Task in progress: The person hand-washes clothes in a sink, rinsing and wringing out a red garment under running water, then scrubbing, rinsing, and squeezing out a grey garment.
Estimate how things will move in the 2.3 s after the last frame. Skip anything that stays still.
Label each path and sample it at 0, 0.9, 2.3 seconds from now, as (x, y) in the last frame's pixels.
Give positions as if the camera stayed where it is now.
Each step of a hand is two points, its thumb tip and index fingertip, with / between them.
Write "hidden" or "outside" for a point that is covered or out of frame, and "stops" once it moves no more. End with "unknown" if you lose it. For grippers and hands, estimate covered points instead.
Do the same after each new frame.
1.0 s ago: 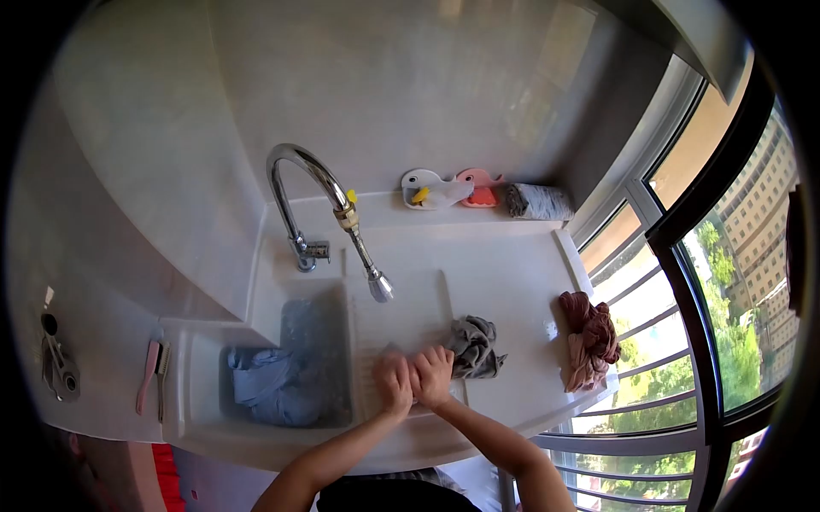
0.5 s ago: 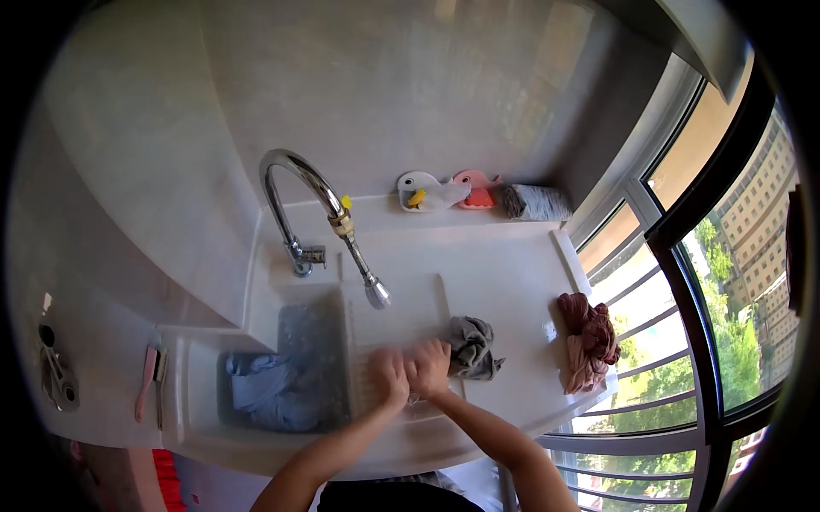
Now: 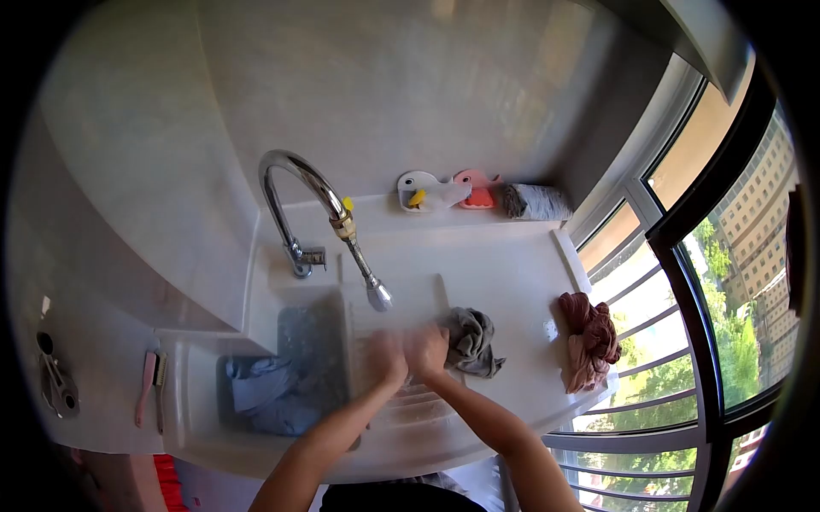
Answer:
grey garment: (466, 343) (448, 334) (430, 318)
left hand: (400, 335)/(398, 342) (410, 360)/(404, 330) (411, 352)/(393, 310)
right hand: (407, 339)/(412, 340) (467, 339)/(488, 318) (459, 336)/(461, 297)

